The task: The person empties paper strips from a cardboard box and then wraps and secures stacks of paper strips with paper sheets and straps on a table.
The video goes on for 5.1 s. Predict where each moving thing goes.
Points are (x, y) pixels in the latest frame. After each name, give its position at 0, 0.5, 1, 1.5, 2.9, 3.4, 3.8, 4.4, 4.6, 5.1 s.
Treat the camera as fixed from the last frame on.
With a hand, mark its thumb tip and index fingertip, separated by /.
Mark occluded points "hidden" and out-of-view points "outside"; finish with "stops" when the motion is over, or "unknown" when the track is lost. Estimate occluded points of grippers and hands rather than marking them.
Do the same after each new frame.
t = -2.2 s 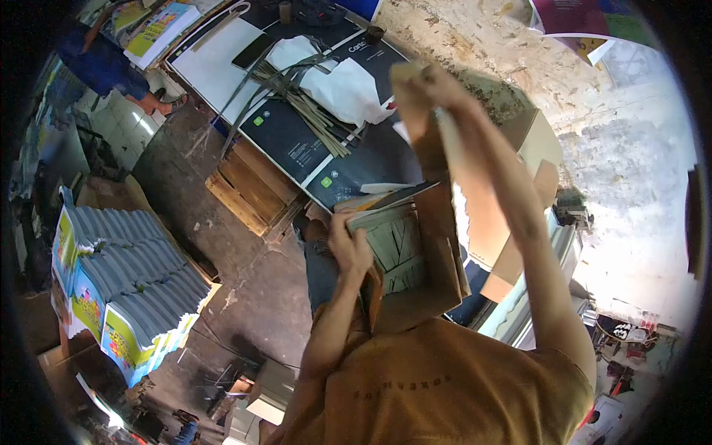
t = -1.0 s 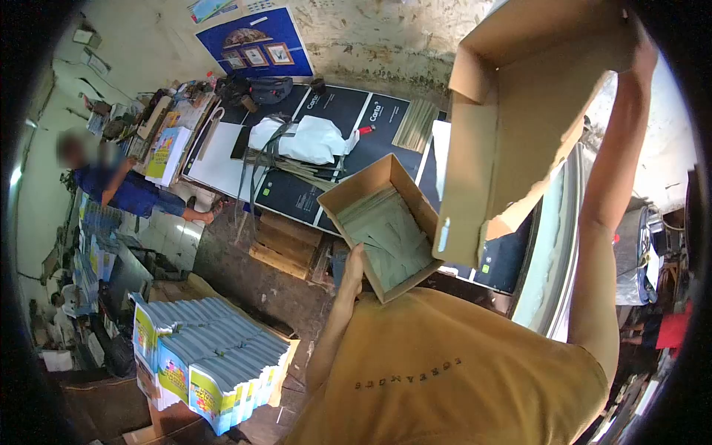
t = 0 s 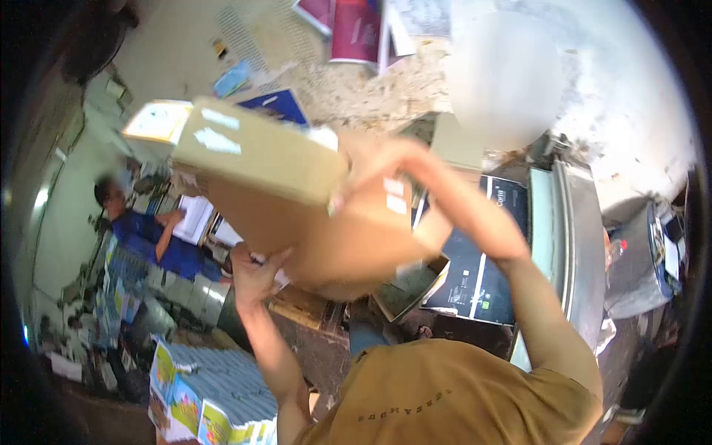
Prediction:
torn cardboard lid: (295, 200) (280, 201) (356, 288) outside hidden hidden (666, 327) (620, 325) (621, 332) (626, 331)
left hand: (287, 249)/(277, 233) (301, 235)/(275, 207) (326, 294)/(312, 258) outside/(457, 433) unknown
right hand: (336, 214)/(300, 169) (328, 296)/(322, 270) (258, 370)/(298, 350) outside unknown

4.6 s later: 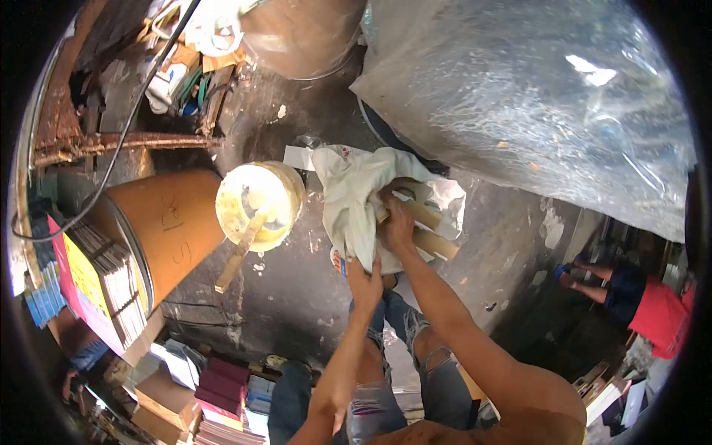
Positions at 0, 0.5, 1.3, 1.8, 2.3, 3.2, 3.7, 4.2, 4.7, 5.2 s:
white sack: (378, 206) (381, 227) (406, 213) stops
left hand: (375, 255)/(363, 248) (340, 284)/(320, 258) (330, 238)/(318, 243) (518, 441)/(503, 386) outside outside outside (133, 419)/(138, 419) (56, 341)/(60, 343) (37, 297)/(39, 302)
right hand: (380, 223)/(385, 203) (464, 230)/(471, 232) (513, 245)/(506, 245) outside/(530, 406) (523, 353)/(517, 339) outside (103, 431)/(103, 417) (49, 347)/(51, 334) unknown

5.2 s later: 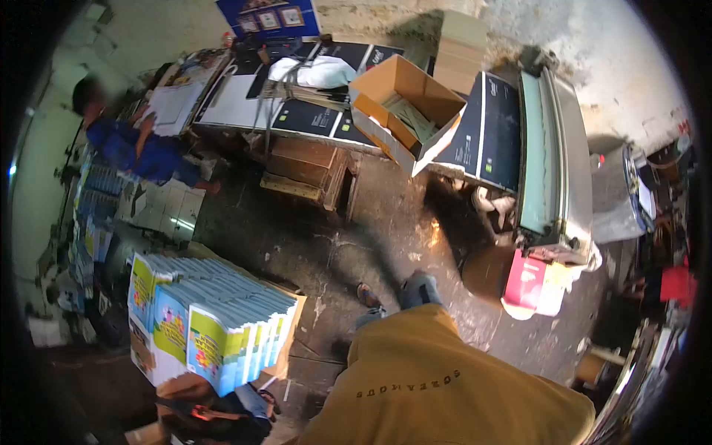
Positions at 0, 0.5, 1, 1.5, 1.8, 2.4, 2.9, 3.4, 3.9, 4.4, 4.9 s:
open cardboard box: (405, 113) (405, 113) (405, 113) (422, 100) (429, 116) (424, 119) (421, 122) (421, 126) (440, 111) stops
bundle of grey paper strips: (409, 117) (409, 117) (409, 117) (409, 117) (409, 117) (416, 114) (416, 119) (413, 127) (434, 101) (439, 79) (463, 84)
left hand: (334, 349)/(337, 355) (331, 303)/(333, 312) (312, 237)/(311, 248) (354, 80)/(354, 87) (387, 83)/(382, 83) (382, 80)/(381, 83) (380, 80)/(381, 83) (381, 81)/(381, 83) (400, 67)/(401, 72) (425, 61)/(416, 62) (384, 0)/(394, 9)
right hand: (456, 317)/(453, 320) (448, 256)/(442, 266) (455, 126)/(459, 147) (451, 88)/(461, 96) (426, 120)/(440, 114) (410, 124)/(423, 113) (413, 140)/(424, 112) (412, 139)/(421, 124) (439, 106)/(444, 109) (441, 91)/(447, 85) (460, 90)/(456, 83)

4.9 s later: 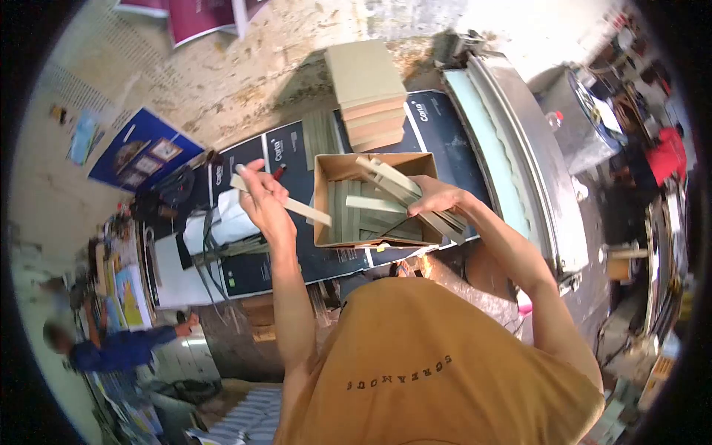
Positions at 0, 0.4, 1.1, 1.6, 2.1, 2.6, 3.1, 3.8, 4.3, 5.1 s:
bundle of grey paper strips: (409, 197) (314, 236) (289, 260) (288, 266) (285, 317) stops
left hand: (242, 169)/(264, 163) (342, 236)/(317, 222) (292, 258)/(266, 247) (280, 263)/(271, 262) (280, 310)/(277, 314) (282, 314)/(267, 312) (285, 308)/(263, 312) (308, 236)/(301, 228) (327, 226)/(329, 234) (325, 228)/(328, 235)
right hand: (410, 215)/(397, 189) (336, 280)/(321, 228) (278, 270)/(275, 255) (289, 283)/(283, 270) (298, 335)/(290, 313) (315, 325)/(315, 316) (292, 318)/(290, 310) (346, 209)/(357, 213) (330, 215)/(359, 198) (330, 210)/(343, 205)

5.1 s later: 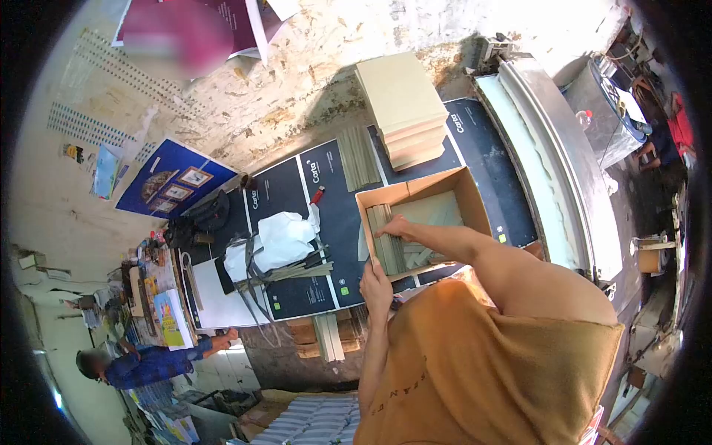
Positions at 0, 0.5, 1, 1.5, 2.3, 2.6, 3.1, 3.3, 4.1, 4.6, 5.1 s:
thick stack of grey paper strips: (387, 238) (397, 232) (436, 198) (464, 225) (324, 346) (313, 342) (319, 332) (323, 329) (323, 338) stops
thin bundle of grey paper strips: (423, 255) (423, 255) hidden hidden hidden hidden hidden hidden (425, 239) (419, 232) (423, 236)
left hand: (375, 261)/(377, 265) (370, 259)/(346, 248) (446, 242)/(429, 208) (455, 272)/(437, 227) (338, 367)/(323, 361) (316, 353)/(303, 349) (308, 331)/(304, 333) (310, 330)/(305, 335) (308, 337)/(307, 340) (358, 369)/(359, 367) (356, 370)/(356, 368)
right hand: (375, 235)/(387, 227) (394, 233)/(390, 217) (435, 201)/(425, 171) (457, 235)/(445, 202) (319, 352)/(326, 349) (303, 342)/(310, 339) (324, 342)/(326, 343) (328, 351)/(331, 349) (444, 246)/(426, 227) (430, 234)/(418, 209) (426, 227)/(418, 220)

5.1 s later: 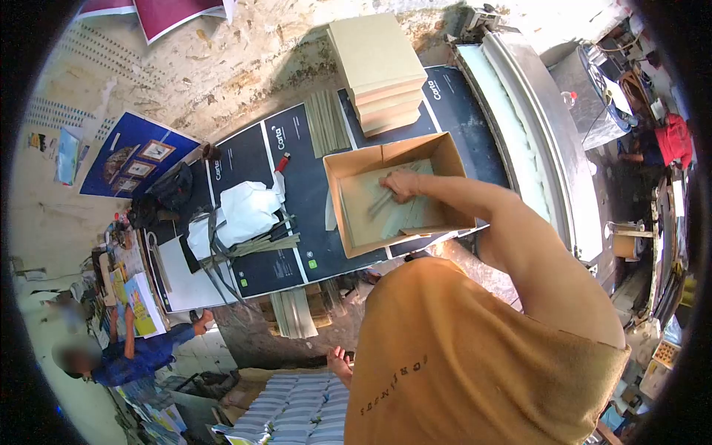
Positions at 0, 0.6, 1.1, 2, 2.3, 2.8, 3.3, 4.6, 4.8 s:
thin bundle of grey paper strips: (396, 205) (403, 207) (410, 200) (380, 196) (382, 197) (374, 205) (312, 296) (331, 377) (302, 358)
few leftover paper strips: hidden hidden hidden hidden hidden hidden (378, 207) (351, 212) (351, 209)
left hand: (329, 347)/(329, 346) (355, 354)/(355, 353) (357, 351)/(358, 351) (352, 350)/(355, 349) (343, 346)/(346, 344) (376, 238)/(357, 215) (281, 283)/(289, 285) (316, 371)/(318, 369) (285, 351)/(290, 347)
right hand: (399, 196)/(390, 188) (416, 208)/(382, 216) (426, 205)/(396, 203) (398, 200)/(381, 185) (394, 205)/(392, 199) (402, 228)/(390, 221) (388, 213)/(384, 202) (346, 209)/(353, 210) (354, 211)/(352, 209)

